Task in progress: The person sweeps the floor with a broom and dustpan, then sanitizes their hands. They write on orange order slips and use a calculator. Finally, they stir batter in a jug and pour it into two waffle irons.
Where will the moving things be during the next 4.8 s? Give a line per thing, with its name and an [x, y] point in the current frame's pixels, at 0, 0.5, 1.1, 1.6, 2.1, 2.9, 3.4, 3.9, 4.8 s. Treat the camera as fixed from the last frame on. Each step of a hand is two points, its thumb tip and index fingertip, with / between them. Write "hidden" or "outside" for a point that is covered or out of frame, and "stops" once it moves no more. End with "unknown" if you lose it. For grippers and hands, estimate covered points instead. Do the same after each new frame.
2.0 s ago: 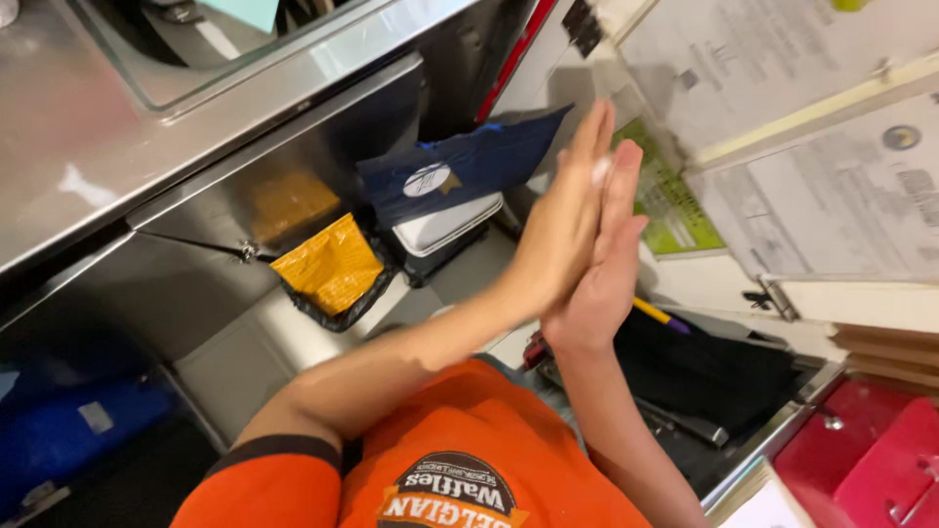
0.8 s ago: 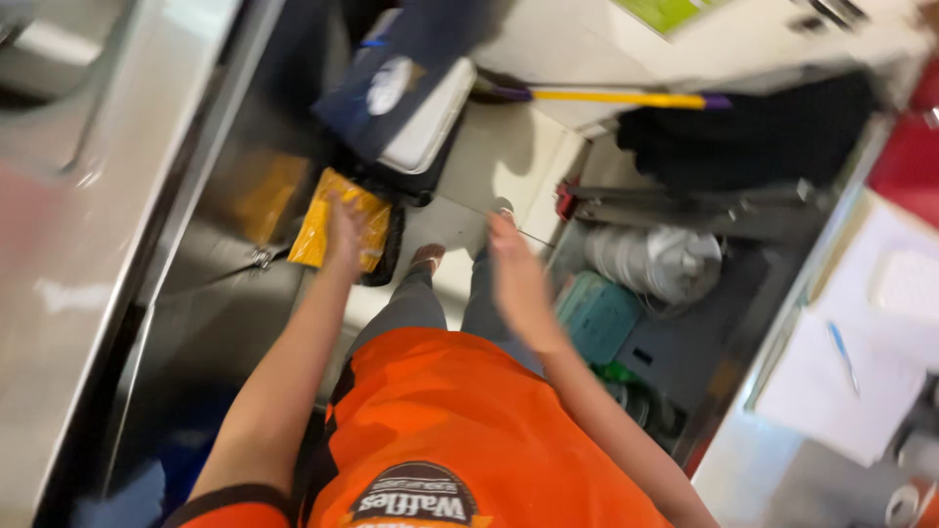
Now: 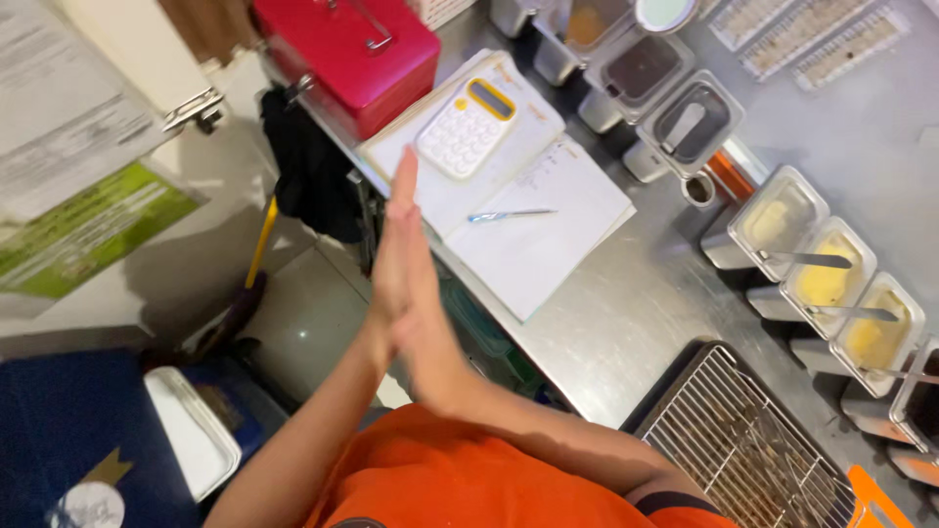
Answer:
orange waffle paper sleeves: hidden hidden outside outside outside [549, 223] [576, 216] [573, 199] [562, 255]
orange waffle paper sleeve: hidden hidden hidden hidden outside hidden hidden outside [562, 274]
left hand: [446, 244]/[439, 169] [611, 256]/[617, 231] [458, 203]/[485, 191] outside outside unknown
right hand: [393, 317]/[377, 242] [545, 233]/[511, 252] [417, 205]/[419, 170] [523, 170]/[542, 137] [494, 161]/[503, 140] [563, 245]/[615, 254] [578, 236]/[650, 256] [583, 230]/[626, 233] [568, 289]/[638, 291]

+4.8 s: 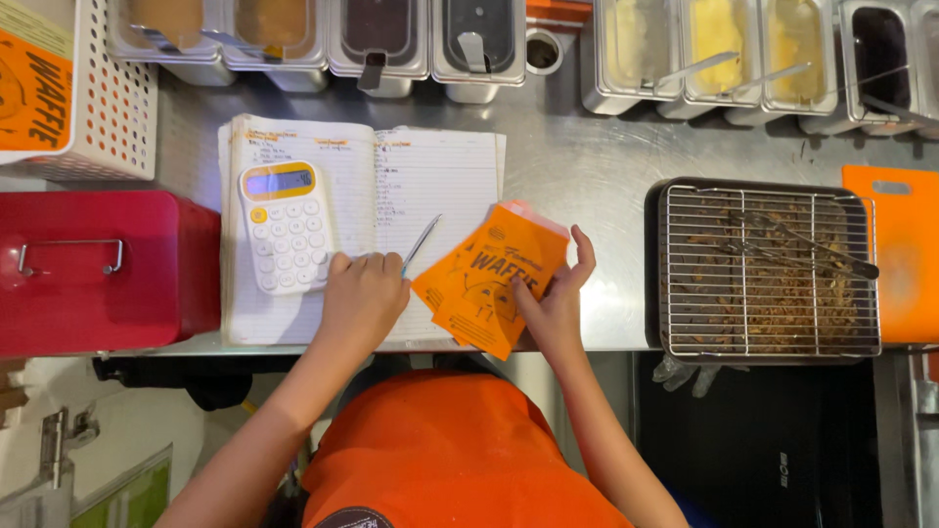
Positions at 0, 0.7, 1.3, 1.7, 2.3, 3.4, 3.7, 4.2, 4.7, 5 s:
orange waffle paper sleeves: [487, 276] [482, 278] [488, 283] [464, 277] [473, 265] stops
orange waffle paper sleeve: [502, 283] [509, 285] [492, 292] [460, 283] [466, 274] stops
blue and clear pen: [420, 243] [413, 218] [378, 214] [394, 181] [417, 166] [426, 178] [429, 178] [410, 163] [428, 179] [432, 184]
left hand: [405, 278]/[393, 276] [409, 256]/[417, 214] [416, 199]/[412, 177] [449, 182]/[450, 177] [465, 181]/[457, 188] [470, 183]/[465, 195] [472, 182]/[464, 195] [460, 174]/[461, 184] [475, 193]/[470, 205] [478, 195]/[472, 206]
right hand: [518, 279]/[577, 231] [526, 280]/[535, 245] [498, 311]/[511, 260] [465, 310]/[470, 266] [463, 301]/[472, 256] stops

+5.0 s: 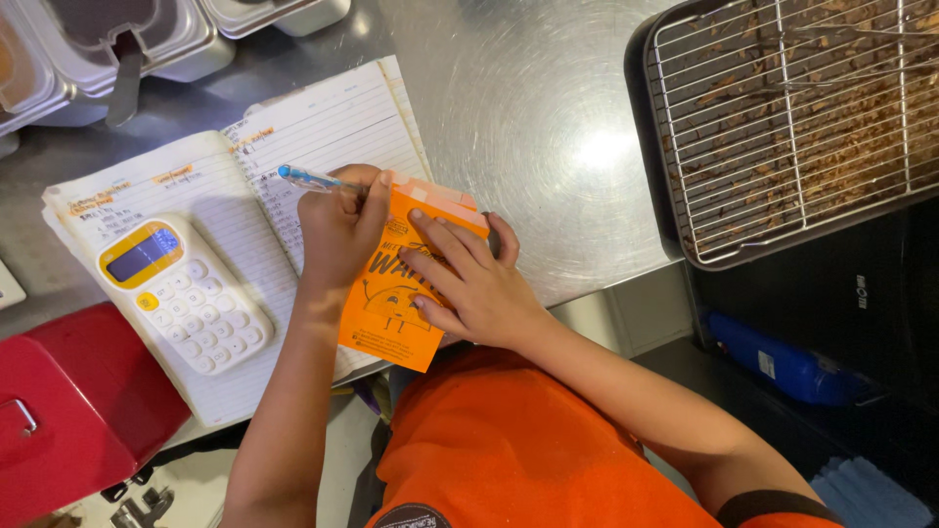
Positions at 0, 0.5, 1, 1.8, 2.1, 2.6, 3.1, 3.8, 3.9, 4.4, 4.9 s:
orange waffle paper sleeves: [409, 273] [410, 273] [414, 272] [409, 275] [408, 274] [409, 272] [417, 262] [478, 233] [615, 226] [691, 194] [693, 188]
orange waffle paper sleeve: [414, 279] [415, 277] [418, 276] [415, 281] [414, 279] [415, 277] [420, 265] [478, 233] [615, 226] [691, 194] [693, 188]
blue and clear pen: [323, 180] [327, 181] [327, 183] [287, 156] [294, 157] [301, 156] [368, 307] [405, 286] [582, 187] [673, 226] [546, 276]
left hand: [386, 174]/[387, 187] [388, 175]/[388, 188] [387, 170]/[385, 185] [360, 154]/[365, 172] [364, 153]/[370, 171] [359, 153]/[362, 171] [353, 257]/[352, 229] [479, 261]/[468, 227] [646, 217]/[654, 174] [737, 201]/[734, 159] unknown
right hand: [420, 303]/[412, 254] [421, 301]/[412, 255] [420, 301]/[412, 254] [420, 300]/[410, 254] [420, 296]/[411, 252] [420, 296]/[410, 250] [421, 304]/[410, 254] [555, 336]/[569, 301] [600, 338]/[614, 314] [598, 336]/[605, 312] [454, 320]/[432, 301]

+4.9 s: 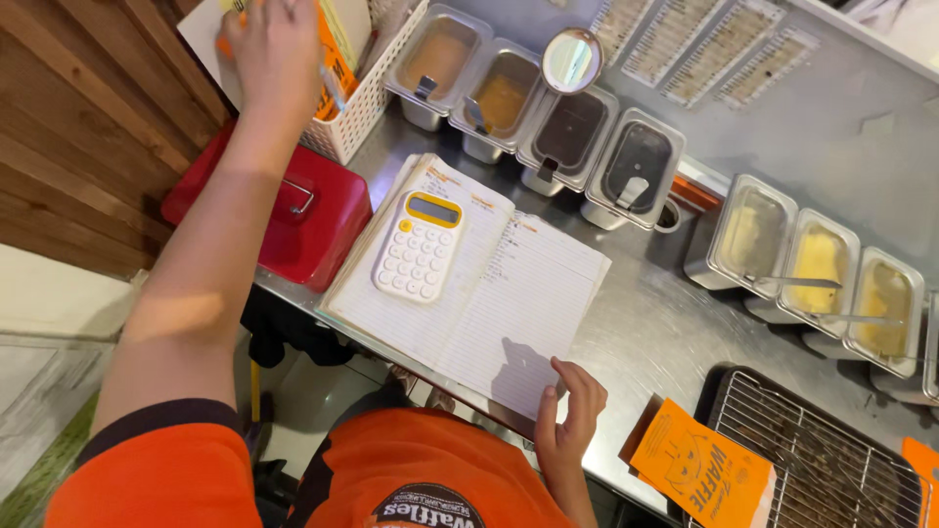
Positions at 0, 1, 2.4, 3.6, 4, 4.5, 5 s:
orange waffle paper sleeves: hidden [545, 323] [528, 345] [526, 346] [523, 346] [512, 351] [511, 351]
blue and clear pen: [631, 407] [477, 345] [533, 266] [535, 272] [527, 243] [487, 269] [487, 269]
right hand: [551, 387]/[554, 364] [551, 356]/[582, 337] [528, 375]/[542, 344] [527, 375]/[540, 344] [526, 374]/[541, 342] [520, 376]/[532, 344] [517, 377]/[530, 347]

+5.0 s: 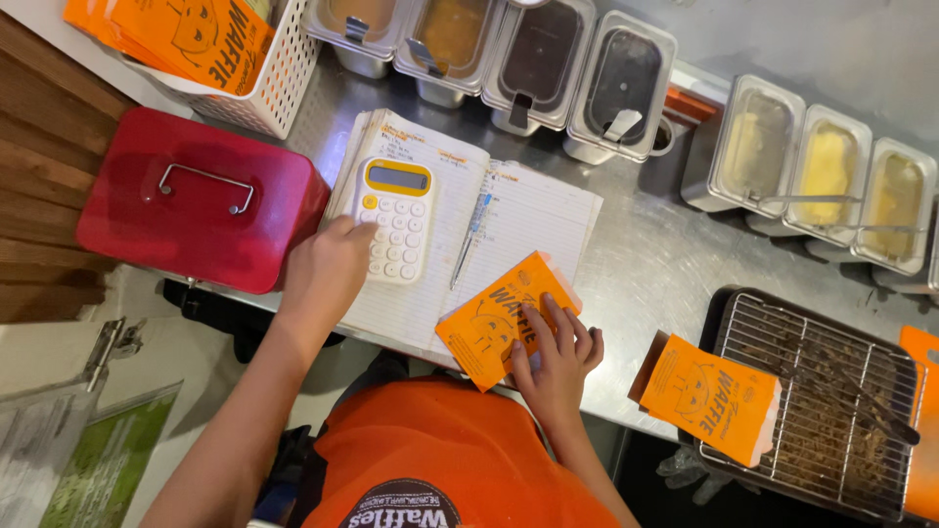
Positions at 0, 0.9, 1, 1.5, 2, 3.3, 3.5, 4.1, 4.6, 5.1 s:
orange waffle paper sleeves: [508, 320] [507, 317] [507, 318] [507, 318] [508, 317] [715, 397] [751, 420] outside hidden hidden
left hand: [360, 248]/[371, 235] [350, 272]/[353, 278] [364, 276]/[367, 279] [379, 201]/[390, 183] [372, 249]/[379, 235] [543, 355]/[572, 362] [574, 397]/[602, 404] outside outside outside
right hand: [518, 346]/[527, 313] [517, 344]/[527, 309] [516, 343]/[528, 309] [517, 343]/[527, 310] [517, 342]/[526, 309] [672, 417]/[700, 411] [675, 427]/[707, 417] outside outside outside

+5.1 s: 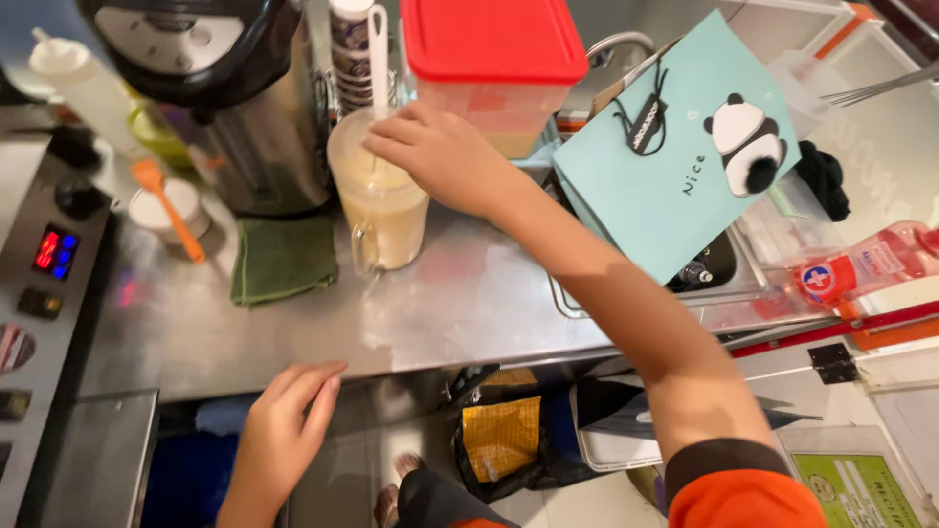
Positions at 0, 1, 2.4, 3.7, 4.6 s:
clear plastic jug lid: [374, 147] [522, 20] hidden hidden hidden
clear jug of batter: [381, 198] [382, 197] [356, 317] outside outside
white plastic ladle: [379, 66] [379, 66] [334, 224] outside outside
left hand: [330, 386]/[335, 366] [371, 241]/[365, 238] [349, 388]/[329, 426] outside outside
right hand: [406, 168]/[373, 148] outside [345, 165]/[307, 195] outside outside

